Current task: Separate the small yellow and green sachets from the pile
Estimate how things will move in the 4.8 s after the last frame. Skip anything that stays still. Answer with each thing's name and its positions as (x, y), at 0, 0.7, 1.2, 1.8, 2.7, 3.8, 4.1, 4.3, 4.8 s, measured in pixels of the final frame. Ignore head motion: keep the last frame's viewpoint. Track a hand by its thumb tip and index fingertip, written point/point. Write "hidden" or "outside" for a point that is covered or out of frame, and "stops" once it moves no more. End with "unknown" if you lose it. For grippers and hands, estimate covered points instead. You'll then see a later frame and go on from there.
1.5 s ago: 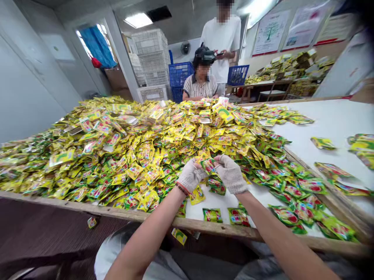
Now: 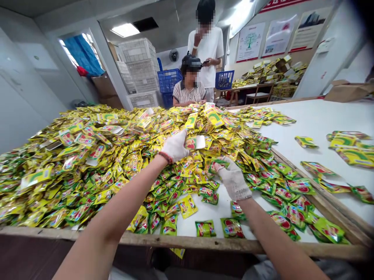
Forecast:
bunch of small green sachets: (219, 165) (203, 183) hidden hidden hidden hidden hidden hidden hidden
yellow pouch with white flap: (194, 143) (192, 192) (192, 188) (194, 187) hidden hidden hidden hidden hidden
bunch of small yellow sachets: hidden hidden hidden hidden (210, 162) (198, 172) (197, 177) (199, 174) (195, 174)
left hand: (192, 153)/(187, 140) (193, 200)/(189, 188) (192, 195)/(188, 181) (192, 185)/(189, 186) (191, 201)/(187, 198) (196, 182)/(193, 176) (192, 176)/(193, 175) (191, 175)/(189, 172) (195, 178)/(187, 174)
right hand: (215, 163)/(217, 160) (201, 186)/(199, 181) (200, 186)/(196, 184) (199, 185)/(208, 188) (207, 167)/(208, 164) (202, 173)/(203, 171) (200, 178)/(201, 175) (203, 171)/(205, 169) (197, 174)/(198, 169)

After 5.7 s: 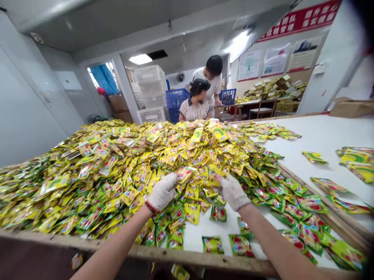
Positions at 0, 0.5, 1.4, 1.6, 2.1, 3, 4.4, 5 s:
bunch of small yellow sachets: (215, 177) (216, 181) (207, 187) hidden hidden hidden hidden hidden
yellow pouch with white flap: (185, 174) (196, 187) (202, 195) (201, 192) (200, 190) hidden hidden hidden
left hand: (174, 184)/(181, 179) (196, 197)/(190, 184) (198, 202)/(199, 185) (196, 200)/(196, 183) (201, 195)/(194, 180) (186, 181)/(187, 184) (198, 181)/(195, 183) (209, 185)/(207, 187)
right hand: (216, 176)/(215, 174) (215, 180)/(213, 175) (211, 186)/(208, 189) (208, 187)/(204, 183) (203, 188)/(212, 196) unknown

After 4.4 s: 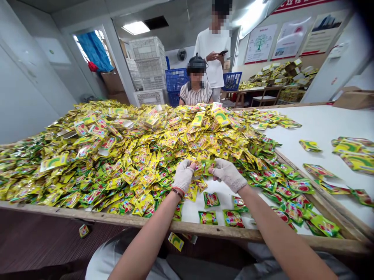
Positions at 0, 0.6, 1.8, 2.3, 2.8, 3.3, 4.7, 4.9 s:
yellow pouch with white flap: hidden hidden (194, 172) (197, 176) (199, 179) (201, 182) (197, 177) (196, 174)
left hand: (197, 163)/(194, 165) (208, 166)/(205, 168) (190, 169)/(187, 163) (195, 184)/(194, 169) (200, 185)/(197, 170) (199, 188)/(200, 170) (197, 175)/(192, 171) (194, 170)/(188, 168)
right hand: (209, 170)/(210, 168) (208, 168)/(208, 164) (207, 167)/(210, 168) (207, 170)/(206, 168) (207, 170)/(213, 175) (212, 183)/(213, 184) (202, 178)/(200, 181) (207, 167)/(208, 169)

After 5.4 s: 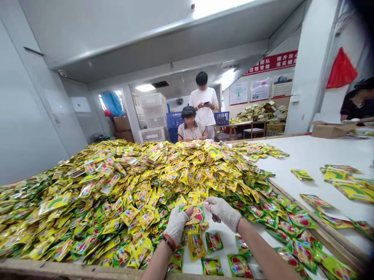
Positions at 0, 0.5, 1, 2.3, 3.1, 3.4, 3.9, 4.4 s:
yellow pouch with white flap: (196, 214) (277, 143) hidden hidden hidden hidden hidden hidden
bunch of small yellow sachets: hidden hidden hidden (220, 193) (209, 200) (213, 199) (203, 203) (205, 204)
left hand: (194, 207)/(189, 208) (179, 199)/(182, 204) (197, 203)/(193, 196) (204, 214)/(207, 215) (205, 206)/(202, 207) (199, 205)/(196, 205) (202, 203)/(194, 204) (206, 204)/(198, 207)
right hand: (203, 207)/(206, 211) (238, 180)/(230, 176) (211, 206)/(211, 198) (217, 189)/(220, 190) (210, 198)/(211, 200) (213, 193)/(218, 198) (205, 199)/(206, 199) (202, 205)/(200, 203)

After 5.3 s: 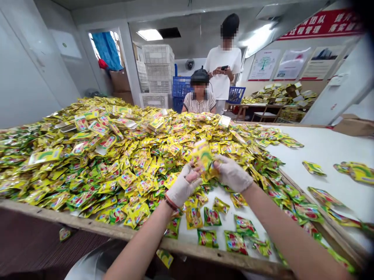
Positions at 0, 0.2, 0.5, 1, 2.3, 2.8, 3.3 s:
bunch of small yellow sachets: (214, 167) (204, 185) (220, 177) (211, 186) hidden hidden hidden
yellow pouch with green arc: (204, 157) (188, 176) (197, 182) (199, 190) (194, 181) (279, 152) hidden
left hand: (200, 174)/(198, 166) (202, 181)/(203, 177) (200, 193)/(194, 180) (195, 198)/(197, 183) (204, 185)/(192, 171) (200, 178)/(196, 174) (206, 190)/(204, 191)
right hand: (212, 162)/(206, 159) (203, 187)/(196, 180) (220, 175)/(219, 170) (210, 185)/(208, 182) (208, 185)/(212, 190) (308, 188)/(294, 182) (283, 235)/(281, 229)

